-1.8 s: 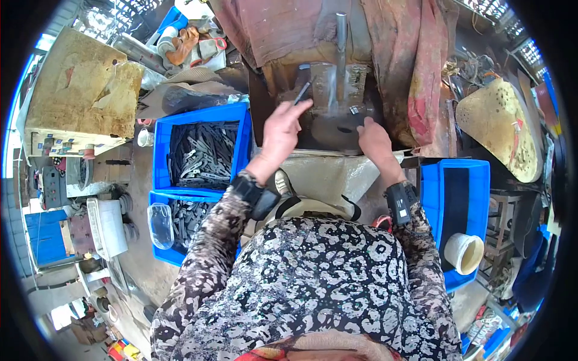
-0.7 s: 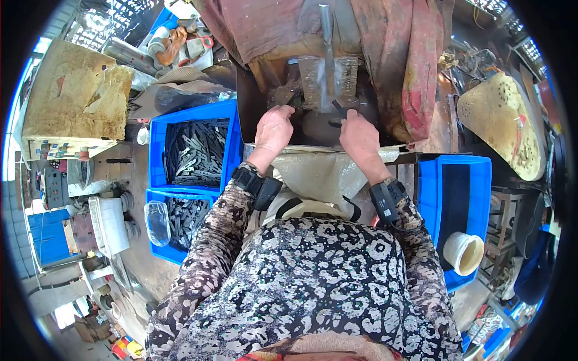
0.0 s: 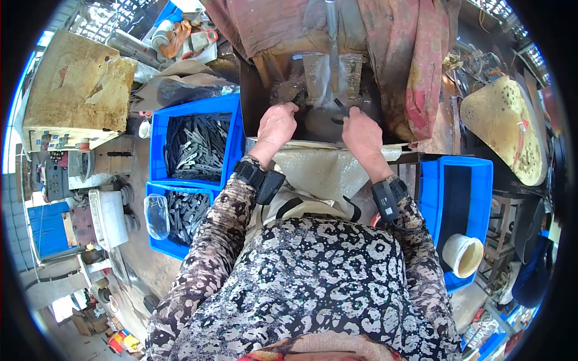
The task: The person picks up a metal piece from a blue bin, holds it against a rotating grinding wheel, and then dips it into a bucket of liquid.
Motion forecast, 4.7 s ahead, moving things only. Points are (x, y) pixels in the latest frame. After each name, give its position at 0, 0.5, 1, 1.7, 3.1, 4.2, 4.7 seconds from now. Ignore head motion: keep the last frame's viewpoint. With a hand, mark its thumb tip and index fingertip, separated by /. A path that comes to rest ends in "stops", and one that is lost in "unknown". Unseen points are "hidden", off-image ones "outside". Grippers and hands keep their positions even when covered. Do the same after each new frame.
hinged grinding jig with lever handle: (333, 67) (333, 67) (333, 67) (333, 67) (358, 64) (327, 88) (368, 119)
bunch of dark metal blades: (342, 107) (343, 107) (343, 107) (368, 9) outside (360, 115) (357, 170)
flat metal blade: (297, 97) (298, 97) hidden hidden hidden (295, 67) hidden
right hand: (346, 120)/(353, 119) (347, 120)/(354, 119) (346, 119)/(354, 118) (357, 20)/(368, 24) outside (357, 122)/(361, 111) (356, 172)/(360, 164)

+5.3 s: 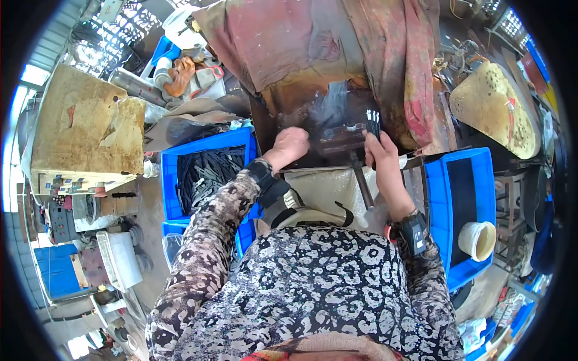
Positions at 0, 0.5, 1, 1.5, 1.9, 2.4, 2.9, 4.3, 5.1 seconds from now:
hinged grinding jig with lever handle: (350, 147) (350, 147) (350, 147) (350, 147) (350, 147) (350, 147) (350, 147) (305, 93) (232, 136)
bunch of dark metal blades: (373, 128) (355, 122) (373, 120) (378, 119) (366, 118) (346, 121) (361, 118) (341, 117) (324, 110)
flat metal blade: hidden (326, 117) (324, 113) (315, 114) (324, 123) (310, 129) (319, 128) hidden hidden
left hand: (303, 141)/(302, 143) (327, 142)/(328, 140) (324, 135)/(329, 121) (302, 122)/(311, 113) (311, 129)/(322, 120) (289, 137)/(304, 130) (334, 181)/(348, 177) (292, 53)/(278, 39) (329, 113)/(333, 113)
right hand: (367, 137)/(363, 137) (349, 113)/(347, 113) (366, 116)/(367, 117) (373, 123)/(381, 123) (364, 123)/(371, 121) (346, 129)/(354, 124) (358, 126)/(367, 121) (339, 126)/(347, 123) (327, 127)/(329, 108)

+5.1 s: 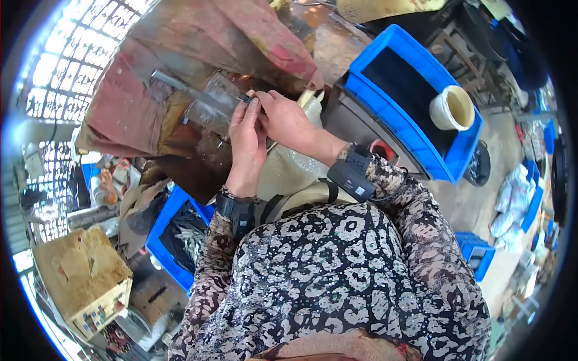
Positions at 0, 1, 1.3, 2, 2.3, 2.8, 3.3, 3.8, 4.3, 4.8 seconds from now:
bunch of dark metal blades: (249, 100) (345, 104) (353, 109) (371, 122) (369, 114) (397, 100) (386, 98) (351, 133) (352, 145) (353, 145)
left hand: (254, 101)/(257, 100) (208, 131)/(201, 124) (188, 135)/(181, 131) (190, 138)/(184, 135) (188, 140)/(182, 138) (189, 134)/(179, 133) (182, 151)/(175, 149) (185, 148)/(180, 145) (188, 141)/(186, 137) (191, 142)/(189, 138)
right hand: (261, 115)/(257, 95) (354, 115)/(356, 112) (387, 128)/(387, 129) (382, 126)/(380, 127) (381, 119)/(377, 116) (400, 98)/(403, 100) (397, 106)/(395, 108) (363, 135)/(361, 130) (361, 149)/(359, 141) (362, 150)/(358, 142)

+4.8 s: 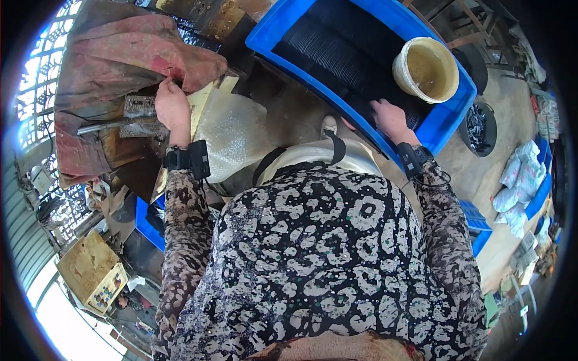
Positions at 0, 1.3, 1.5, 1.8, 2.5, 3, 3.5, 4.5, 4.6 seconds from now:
hinged grinding jig with lever handle: (129, 120) (129, 120) (129, 120) (129, 120) (129, 120) (129, 120) (129, 120) (211, 93) (217, 87)
left hand: (172, 83)/(171, 79) (172, 83)/(171, 79) (171, 79)/(172, 76) (173, 71)/(174, 67) (206, 61)/(206, 56) (164, 111)/(163, 106) (233, 106)/(232, 105) (268, 119)/(267, 116) (269, 116)/(268, 114)
right hand: (375, 114)/(372, 105) (395, 112)/(398, 110) (391, 111)/(397, 111) (391, 113)/(397, 113) (384, 103)/(389, 105) (344, 49)/(349, 48) outside outside outside

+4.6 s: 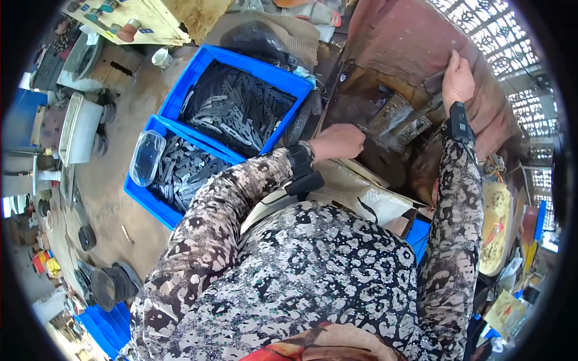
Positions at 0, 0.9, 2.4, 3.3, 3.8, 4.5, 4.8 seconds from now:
hinged grinding jig with lever handle: (404, 119) (385, 116) (392, 138) stops
flat metal blade: hidden hidden (443, 123) (453, 143) (437, 131) (435, 138) (429, 131)
flat metal blade: hidden hidden hidden hidden hidden (237, 69) (383, 102)
left hand: (361, 150)/(357, 148) (344, 93)/(344, 96) (285, 66)/(283, 68) (234, 136)/(227, 132) (219, 135)/(213, 130) (214, 60)/(217, 58) (368, 89)/(374, 86)
right hand: (457, 54)/(459, 62) (369, 160)/(374, 159) (436, 130)/(430, 128) (447, 151)/(444, 148) (430, 140)/(424, 137) (426, 144)/(422, 140) (422, 139)/(417, 136)

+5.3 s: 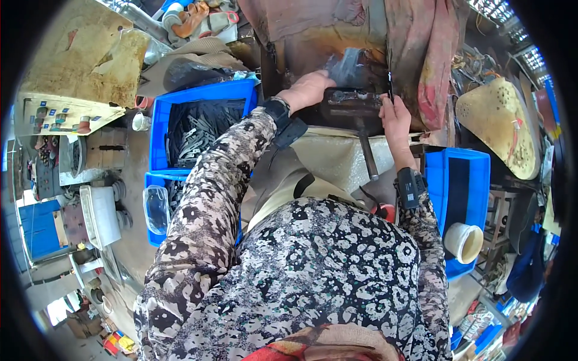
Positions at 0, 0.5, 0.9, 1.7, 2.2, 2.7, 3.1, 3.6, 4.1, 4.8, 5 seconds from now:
hinged grinding jig with lever handle: (358, 112) (358, 112) (360, 107) (403, 100) (424, 116) (425, 123) stops
flat metal blade: (390, 88) (387, 93) (366, 152) (458, 42) (489, 58) (508, 105) (433, 152) (394, 102) (365, 75) (370, 63) (394, 77)
left hand: (319, 89)/(333, 85) (319, 92)/(332, 90) (322, 90)/(334, 87) (351, 121)/(358, 115) (360, 138)/(361, 135) (366, 140)/(366, 139) (375, 145)/(382, 142) (219, 97)/(216, 91) (179, 115)/(180, 117) (173, 139)/(173, 141) (163, 135)/(165, 133)
right hand: (384, 99)/(379, 98) (380, 106)/(375, 104) (372, 154)/(369, 148) (453, 55)/(452, 52) (478, 61)/(484, 65) (494, 100)/(497, 99) (428, 165)/(428, 160) (394, 110)/(396, 108) (376, 91)/(378, 91) (370, 76)/(362, 72) (394, 91)/(386, 85)

